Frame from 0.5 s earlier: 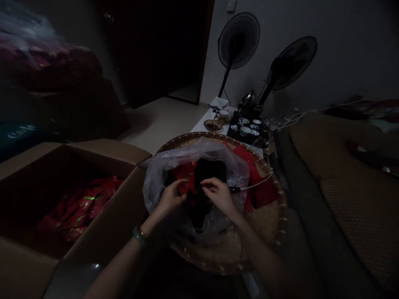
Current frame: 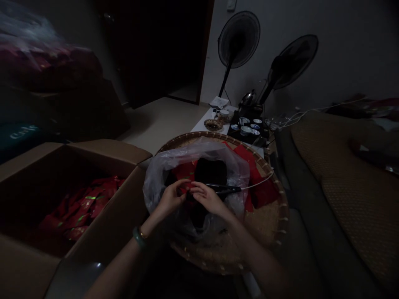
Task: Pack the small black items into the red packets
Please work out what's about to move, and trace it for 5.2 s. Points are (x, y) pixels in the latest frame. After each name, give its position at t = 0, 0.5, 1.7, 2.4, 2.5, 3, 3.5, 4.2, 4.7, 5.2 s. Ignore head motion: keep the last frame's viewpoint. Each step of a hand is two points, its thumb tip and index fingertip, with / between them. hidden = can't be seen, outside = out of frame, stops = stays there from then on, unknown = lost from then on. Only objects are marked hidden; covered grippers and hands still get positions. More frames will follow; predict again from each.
red packet: (186, 189) (188, 193) (193, 196) (194, 199) (195, 200) (199, 206) (201, 209) (203, 211) (198, 213) (201, 214)
left hand: (185, 195)/(190, 181) (183, 196)/(188, 183) (197, 204)/(196, 201) (202, 210)/(199, 207) (203, 210)/(201, 204) (201, 194)/(202, 196) (200, 194)/(200, 196) (202, 199)/(202, 198) (200, 196)/(194, 203) (204, 201)/(202, 205)
right hand: (193, 195)/(190, 184) (195, 205)/(190, 202) (200, 199)/(199, 190) (196, 201)/(199, 204) (197, 199)/(200, 204) (200, 199)/(202, 198) (206, 190)/(208, 189) (202, 193)/(204, 192) (201, 195)/(203, 195) (203, 195)/(203, 196)

